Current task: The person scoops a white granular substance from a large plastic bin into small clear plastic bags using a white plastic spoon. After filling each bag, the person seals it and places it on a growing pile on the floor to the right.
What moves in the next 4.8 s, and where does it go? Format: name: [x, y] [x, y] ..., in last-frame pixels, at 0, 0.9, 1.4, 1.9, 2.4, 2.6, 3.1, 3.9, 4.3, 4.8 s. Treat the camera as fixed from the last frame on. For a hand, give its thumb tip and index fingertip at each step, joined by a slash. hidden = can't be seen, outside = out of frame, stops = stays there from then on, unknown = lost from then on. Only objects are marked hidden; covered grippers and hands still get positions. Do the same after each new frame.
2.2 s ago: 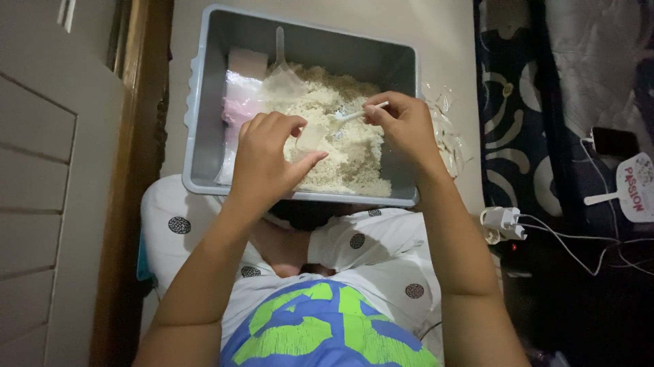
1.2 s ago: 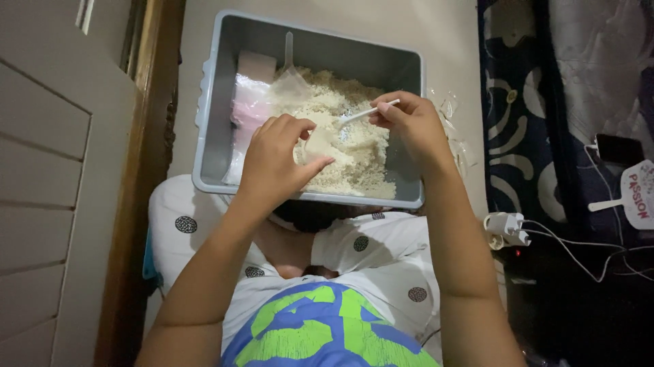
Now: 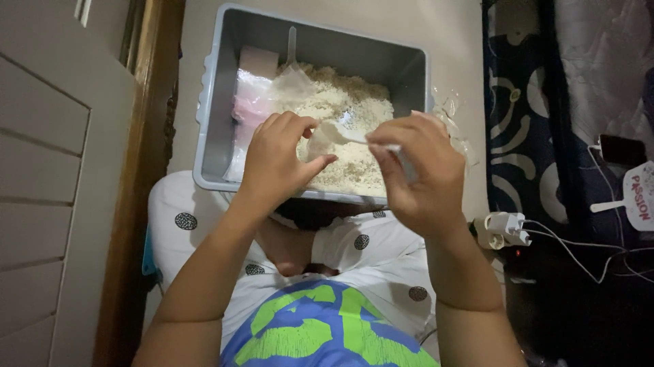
white plastic spoon: [370, 141] [373, 131] [372, 123] [385, 107] [404, 125] [397, 132] [372, 140] [379, 140] [370, 155] [410, 148]
small clear zip bag: [320, 143] [324, 147] [324, 149] [324, 150] [323, 152] [323, 152] [323, 154] [322, 154] [318, 152] [332, 156]
left hand: [328, 159]/[318, 127] [334, 159]/[322, 134] [332, 161]/[323, 137] [335, 158]/[325, 137] [335, 161]/[325, 138] [334, 164]/[327, 138] [333, 168]/[328, 136] [329, 170]/[329, 122] [326, 161]/[325, 117] [339, 151]/[328, 113]
right hand: [374, 146]/[364, 141] [386, 129]/[385, 124] [385, 114]/[379, 110] [416, 94]/[408, 93] [441, 103]/[428, 108] [420, 115]/[410, 119] [394, 127]/[385, 130] [411, 153]/[402, 151] [376, 148]/[375, 153] [328, 169]/[341, 148]

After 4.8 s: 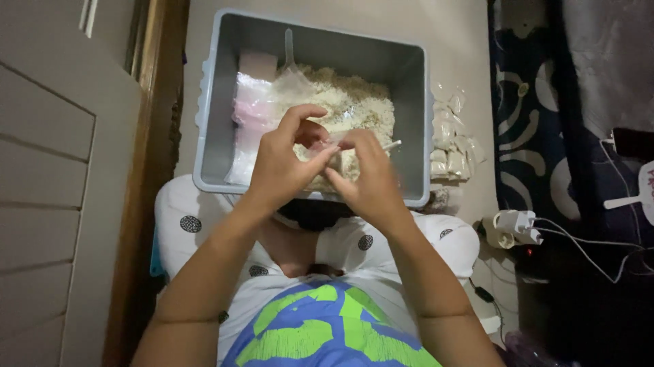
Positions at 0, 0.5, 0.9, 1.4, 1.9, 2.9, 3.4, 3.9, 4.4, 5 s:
small clear zip bag: [329, 155] [333, 151] [339, 161] [335, 159] [338, 151] [339, 167] [340, 168] [340, 164] [343, 155] [335, 123]
left hand: [335, 150]/[324, 112] [351, 156]/[332, 113] [339, 142]/[336, 128] [317, 132]/[320, 135] [319, 138]/[318, 139] [339, 155]/[340, 152] [338, 159]/[338, 160] [328, 151]/[328, 154] [341, 160]/[337, 132] [337, 158]/[324, 151]
right hand: [326, 168]/[338, 147] [337, 154]/[335, 158] [364, 147]/[361, 154] [360, 148]/[361, 154] [359, 156]/[375, 109] [350, 157]/[363, 143] [347, 159]/[355, 150] [358, 157]/[372, 155] [364, 150]/[383, 151] [356, 150]/[368, 120]

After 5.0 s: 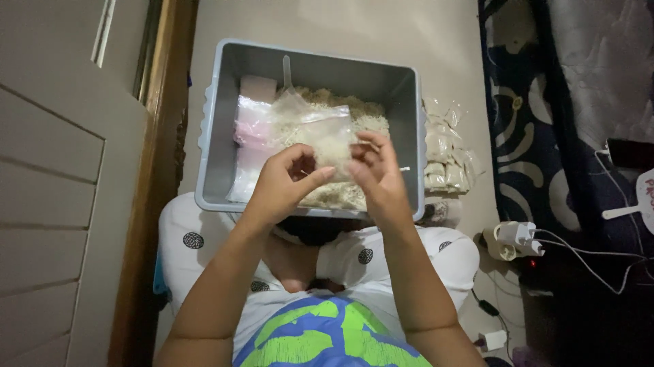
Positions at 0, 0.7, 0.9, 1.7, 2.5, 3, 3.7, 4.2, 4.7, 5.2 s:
small clear zip bag: [330, 141] [334, 151] [334, 163] [337, 182] [337, 186] [332, 191] [331, 180] [325, 150] [336, 150] [335, 165]
left hand: [333, 174]/[320, 167] [335, 177]/[326, 171] [329, 169]/[323, 173] [332, 169]/[325, 174] [330, 171]/[327, 177] [328, 171]/[323, 180] [321, 160]/[316, 170] [326, 163]/[313, 173] [332, 176]/[320, 166] [332, 170]/[323, 173]
right hand: [350, 166]/[361, 137] [338, 173]/[339, 165] [338, 174]/[337, 176] [345, 170]/[341, 172] [348, 168]/[345, 177] [334, 175]/[332, 177] [333, 182]/[341, 194] [334, 174]/[335, 184] [339, 173]/[342, 180] [342, 172]/[343, 181]

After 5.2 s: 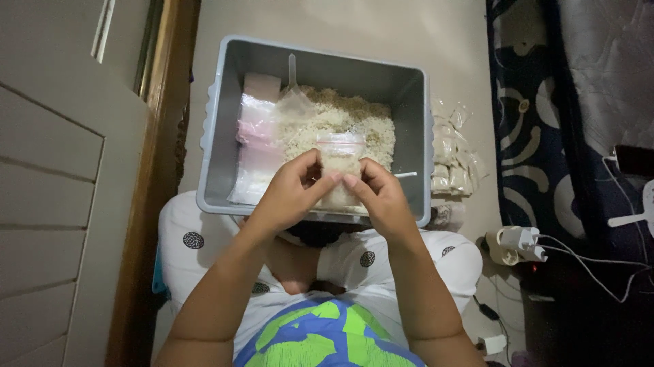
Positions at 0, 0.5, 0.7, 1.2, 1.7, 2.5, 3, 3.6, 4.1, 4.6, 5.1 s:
small clear zip bag: [340, 169] [341, 181] [341, 184] [342, 188] [327, 150] [328, 168] [478, 185] [463, 186] [445, 170] stops
left hand: [338, 174]/[328, 177] [335, 170]/[336, 168] [341, 172]/[339, 168] [336, 173]/[338, 173] [342, 179]/[322, 134] [306, 139]/[311, 151] [472, 155]/[472, 168] [452, 166]/[448, 169] [420, 153]/[416, 150] [452, 172]/[452, 172] [489, 199]/[485, 192]
right hand: [347, 176]/[348, 185] [344, 177]/[343, 183] [346, 171]/[339, 175] [351, 166]/[344, 180] [335, 183]/[338, 187] [342, 195]/[349, 198] [482, 218]/[479, 221] [475, 196]/[474, 198] [457, 180]/[449, 179] [474, 180]/[466, 178] [472, 195]/[470, 189]

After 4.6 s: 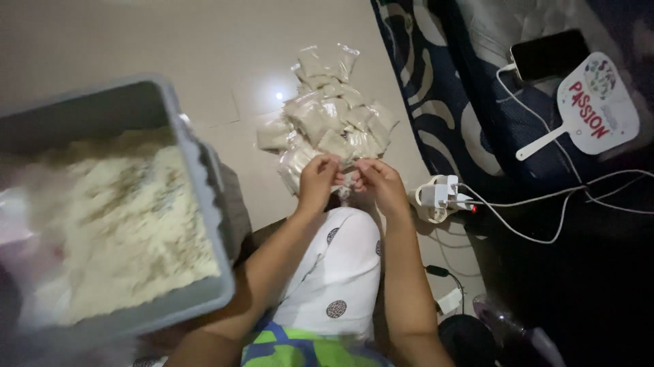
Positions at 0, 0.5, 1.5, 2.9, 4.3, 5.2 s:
small clear zip bag: [24, 205] [24, 205] [38, 191] [66, 324] [40, 353] [71, 325]
left hand: [335, 163]/[338, 160] [283, 277]/[285, 259] [38, 213]/[10, 193] [68, 334]/[77, 332] outside [77, 331]/[55, 359]
right hand: [361, 165]/[354, 163] [294, 247]/[295, 235] [92, 308]/[96, 293] [99, 318]/[99, 327] outside/[88, 361] [110, 310]/[106, 325]

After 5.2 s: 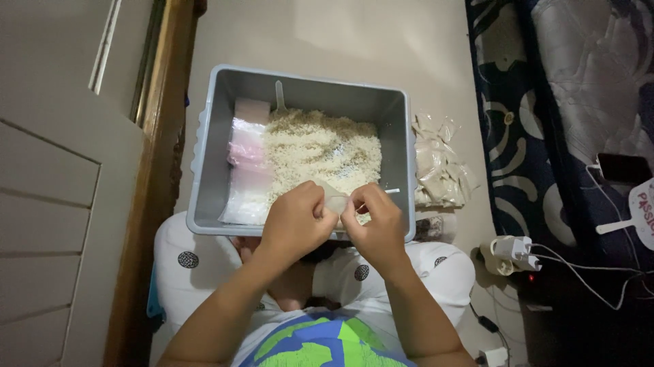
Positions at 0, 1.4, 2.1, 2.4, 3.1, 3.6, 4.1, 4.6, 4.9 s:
white plastic spoon: [390, 191] [390, 191] [390, 191] [390, 191] [356, 199] [364, 197] [387, 173] [360, 167] [358, 173]
small clear zip bag: [335, 200] [337, 205] [336, 203] [336, 204] [304, 190] [297, 185] [302, 182] [304, 186] [304, 187]
left hand: [326, 209]/[314, 218] [335, 219]/[346, 186] [334, 213]/[342, 185] [336, 212]/[341, 181] [324, 200]/[310, 168] [316, 201]/[300, 165] [317, 204]/[301, 161] [318, 208]/[306, 164] [318, 209]/[307, 167]
right hand: [350, 203]/[350, 209] [338, 201]/[342, 197] [332, 208]/[341, 197] [334, 204]/[343, 194] [363, 196]/[359, 198] [375, 193]/[378, 187] [414, 159]/[404, 162] [375, 143]/[368, 148] [372, 148]/[366, 155]

